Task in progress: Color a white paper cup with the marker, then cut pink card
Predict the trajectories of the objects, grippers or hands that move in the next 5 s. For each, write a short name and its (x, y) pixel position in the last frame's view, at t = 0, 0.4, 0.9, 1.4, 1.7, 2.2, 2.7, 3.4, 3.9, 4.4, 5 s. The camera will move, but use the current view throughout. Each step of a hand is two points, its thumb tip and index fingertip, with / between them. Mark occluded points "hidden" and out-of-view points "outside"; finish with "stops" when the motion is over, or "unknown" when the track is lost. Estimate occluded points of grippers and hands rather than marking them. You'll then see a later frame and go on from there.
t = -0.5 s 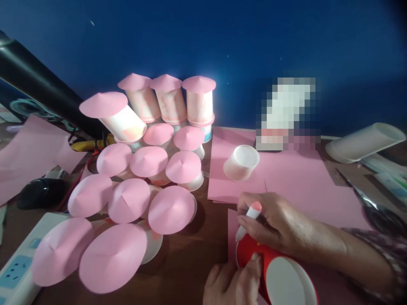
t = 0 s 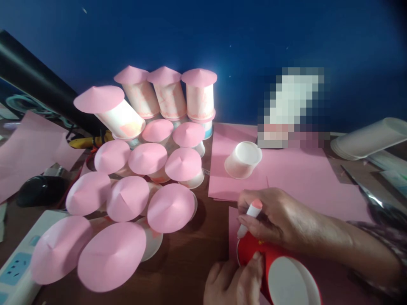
red paper cup: hidden hidden (276, 274) (267, 268) (267, 266) (272, 272) outside outside outside outside outside
white marker: (249, 219) (265, 212) (298, 220) (340, 261) outside outside outside outside outside (358, 301) outside
right hand: (242, 217)/(254, 226) (259, 211)/(270, 220) (292, 216)/(297, 223) (337, 257)/(338, 264) outside outside outside unknown

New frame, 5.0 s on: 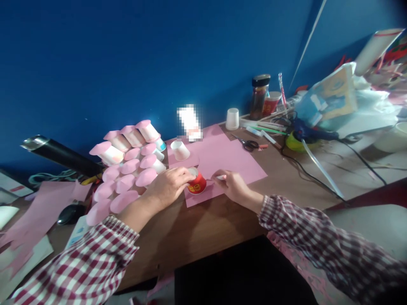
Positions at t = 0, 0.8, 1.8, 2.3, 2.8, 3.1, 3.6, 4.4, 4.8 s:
red paper cup: (196, 180) (192, 184) (185, 190) (182, 184) (188, 182) (187, 182) (186, 182) (190, 185) (186, 188)
white marker: (218, 178) (209, 207) (185, 231) (191, 137) (175, 167) (177, 167) (173, 171) (160, 180) (160, 184)
left hand: (188, 181)/(195, 180) (185, 183)/(193, 182) (178, 187)/(189, 187) (192, 185)/(193, 177) (202, 186)/(197, 175) (200, 186)/(196, 175) (198, 185)/(195, 175) (204, 189)/(201, 176) (199, 189)/(197, 174)
right hand: (214, 178)/(212, 179) (208, 210)/(204, 207) (182, 231)/(178, 225) (186, 135)/(192, 139) (169, 164)/(179, 164) (171, 165)/(180, 165) (169, 170)/(177, 169) (163, 182)/(165, 177) (164, 185)/(165, 181)

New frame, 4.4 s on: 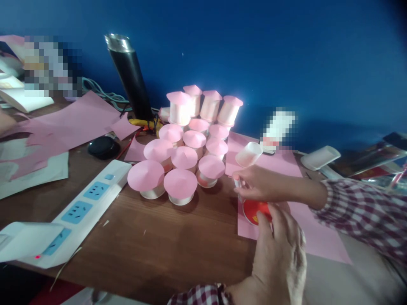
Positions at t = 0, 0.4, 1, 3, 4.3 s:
red paper cup: (259, 211) (260, 215) (260, 209) (301, 246) (301, 237)
white marker: (238, 186) (240, 193) (354, 207) (244, 232) (323, 267)
left hand: (291, 239)/(290, 217) (292, 238)/(291, 213) (291, 236)/(286, 221) (293, 252)/(284, 244) (293, 231)/(288, 231)
right hand: (239, 190)/(251, 189) (243, 197)/(255, 197) (349, 209)/(334, 198) (241, 237)/(239, 231) (323, 274)/(313, 258)

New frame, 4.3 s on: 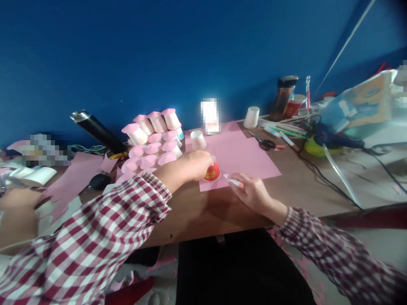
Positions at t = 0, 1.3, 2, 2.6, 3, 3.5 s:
red paper cup: (212, 170) (212, 170) (203, 145) (228, 140) (241, 147) (236, 150)
white marker: (233, 180) (241, 176) (255, 147) (261, 141) (265, 133) (257, 138)
left hand: (202, 168)/(208, 171) (204, 167)/(209, 171) (199, 145)/(195, 145) (221, 146)/(222, 147) (241, 153)/(236, 151) (250, 159)/(240, 151)
right hand: (232, 183)/(229, 179) (240, 177)/(235, 173) (250, 149)/(246, 145) (245, 152)/(253, 136) (244, 152)/(253, 140) (242, 156)/(246, 144)

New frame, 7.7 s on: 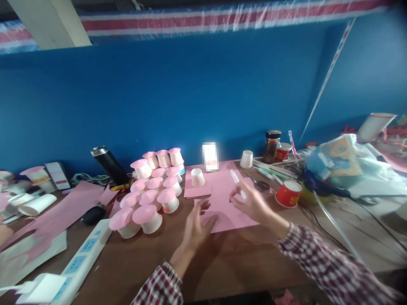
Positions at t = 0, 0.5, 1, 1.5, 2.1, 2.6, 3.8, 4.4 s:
white marker: (238, 185) (228, 188) (223, 195) (226, 193) (223, 194) (221, 197) (216, 200) (214, 201)
orange-pink marker cap: hidden (220, 199) (200, 193) (203, 193) (199, 194) (202, 194) (205, 197) (206, 196)
left hand: (214, 214)/(208, 202) (222, 202)/(219, 201) (200, 191)/(200, 190) (201, 194)/(199, 196) (198, 193)/(197, 192) (199, 192)/(198, 192) (208, 196)/(205, 197) (205, 193)/(208, 195)
right hand: (235, 197)/(236, 194) (222, 200)/(226, 198) (227, 197)/(225, 194) (229, 191)/(227, 194) (226, 194)/(222, 192) (224, 196)/(220, 196) (222, 198)/(221, 207) (219, 207)/(216, 211)

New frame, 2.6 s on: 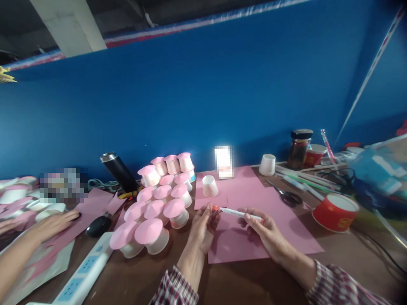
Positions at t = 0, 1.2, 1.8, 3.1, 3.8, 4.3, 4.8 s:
white marker: (241, 214) (236, 219) (232, 220) (275, 180) (278, 184) (281, 184) (285, 184)
left hand: (212, 205)/(211, 205) (224, 212)/(220, 213) (220, 208)/(224, 210) (229, 215)/(227, 208) (229, 215)/(226, 208) (230, 217)/(227, 209) (211, 209)/(212, 205)
right hand: (246, 214)/(239, 212) (243, 216)/(242, 227) (239, 228)/(235, 231) (281, 185)/(277, 183) (287, 199)/(285, 197) unknown

